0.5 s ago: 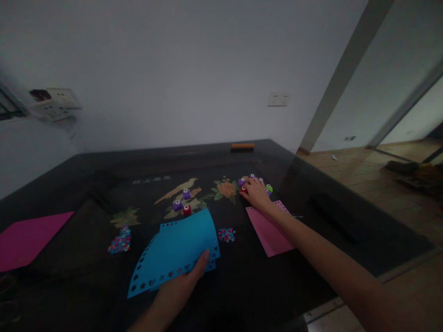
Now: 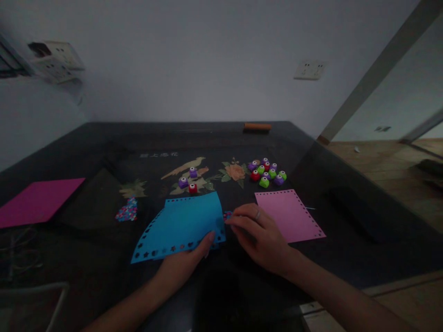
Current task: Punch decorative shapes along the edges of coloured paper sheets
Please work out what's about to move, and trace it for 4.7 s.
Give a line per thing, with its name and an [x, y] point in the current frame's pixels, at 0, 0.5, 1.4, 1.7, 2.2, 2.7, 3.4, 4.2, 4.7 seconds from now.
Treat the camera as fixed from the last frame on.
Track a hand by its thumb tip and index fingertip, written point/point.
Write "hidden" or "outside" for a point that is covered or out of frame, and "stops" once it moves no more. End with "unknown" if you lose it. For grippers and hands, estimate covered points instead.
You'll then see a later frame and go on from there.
blue paper sheet with punched edges: [183, 227] [187, 227] [215, 197] [207, 211] [212, 209] [210, 211] [208, 211] [209, 210] [211, 208]
left hand: [206, 236]/[205, 247] [219, 240]/[215, 242] [222, 229]/[222, 229] [218, 227]/[215, 234] [217, 226]/[213, 233] [217, 228]/[211, 240] [220, 230]/[215, 235] [220, 234]/[219, 236] [218, 234]/[217, 239]
right hand: [235, 228]/[227, 223] [229, 236]/[218, 233] [230, 219]/[233, 220] [224, 226]/[227, 227] [223, 226]/[226, 227] [222, 227]/[226, 231] [226, 228]/[219, 227] [227, 228]/[222, 232] [226, 229]/[223, 233]

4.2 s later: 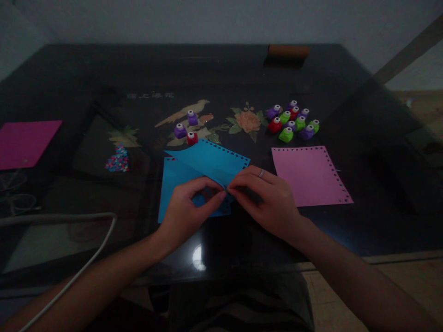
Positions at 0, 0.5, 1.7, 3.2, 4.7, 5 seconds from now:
blue paper sheet with punched edges: [211, 164] [213, 163] [210, 157] [209, 171] [253, 155] [316, 151]
left hand: [225, 193]/[224, 196] [222, 194]/[221, 199] [204, 173]/[200, 176] [218, 200]/[217, 204] [230, 186]/[220, 186] [271, 174]/[268, 184]
right hand: [234, 189]/[228, 192] [233, 189]/[228, 194] [259, 170]/[256, 171] [244, 166]/[237, 174] [295, 150]/[295, 145] [358, 149]/[354, 143]

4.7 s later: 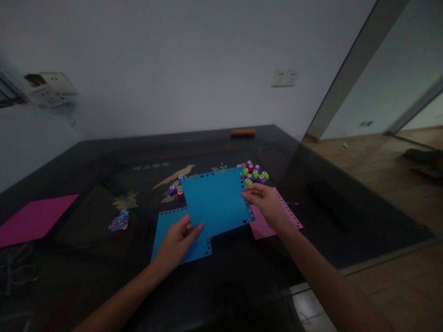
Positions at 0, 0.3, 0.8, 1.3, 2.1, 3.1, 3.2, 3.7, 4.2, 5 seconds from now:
blue paper sheet with punched edges: [217, 201] [257, 193] [274, 205] [271, 209] stops
left hand: [205, 225]/[199, 228] [227, 211]/[229, 219] [247, 230]/[253, 217] [248, 234]/[253, 220] [248, 235]/[255, 222] [256, 238]/[262, 230] [247, 232]/[254, 226] [172, 208]/[177, 202] [177, 229]/[174, 205] [177, 229]/[175, 206]
right hand: [241, 195]/[243, 191] [277, 190]/[278, 186] [291, 200]/[291, 194] [286, 203]/[287, 197] [286, 201]/[288, 195] [288, 201]/[288, 197] [288, 200]/[288, 197] [282, 194]/[281, 191] [207, 209]/[203, 205] [200, 217]/[199, 203]

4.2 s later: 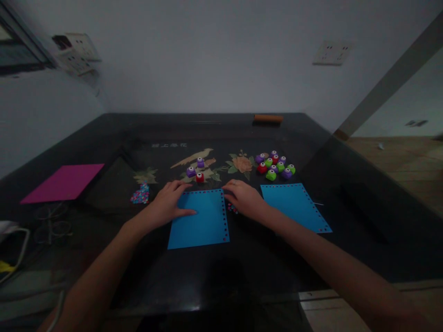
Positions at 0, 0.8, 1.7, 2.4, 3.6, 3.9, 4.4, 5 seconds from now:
blue paper sheet with punched edges: [200, 218] [200, 214] [200, 212] [211, 191] [224, 196] [228, 197] [243, 179] [243, 174]
left hand: [195, 211]/[193, 187] [195, 211]/[193, 189] [190, 195]/[185, 187] [200, 195]/[200, 196] [211, 206]/[203, 218] [212, 206]/[203, 220] [196, 180]/[196, 175] [201, 181]/[200, 176]
right hand: [226, 196]/[222, 191] [218, 203]/[218, 189] [219, 196]/[225, 196] [232, 180]/[237, 181] [245, 211]/[246, 214] [245, 211]/[250, 215] [253, 197]/[259, 202] [254, 195]/[260, 200]

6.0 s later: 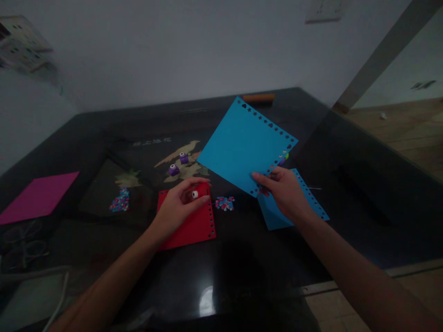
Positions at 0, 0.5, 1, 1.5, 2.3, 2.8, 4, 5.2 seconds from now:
blue paper sheet with punched edges: [247, 146] [241, 152] [240, 155] [242, 156] [242, 150] [241, 149] [235, 153] [226, 160]
red craft punch: [195, 195] [210, 201] [215, 203] [220, 204] [223, 204] [222, 203] [222, 203] [226, 206]
left hand: [210, 197]/[208, 183] [220, 208]/[221, 195] [221, 209]/[217, 198] [223, 208]/[225, 197] [228, 211]/[223, 198] [228, 210]/[222, 197] [228, 206]/[225, 201] [229, 206]/[231, 200]
right hand: [251, 175]/[259, 182] [246, 179]/[255, 186] [247, 179]/[253, 183] [241, 185]/[241, 189] [239, 187]/[242, 192] [237, 187]/[241, 194] [234, 191]/[238, 198] [229, 194]/[235, 200]

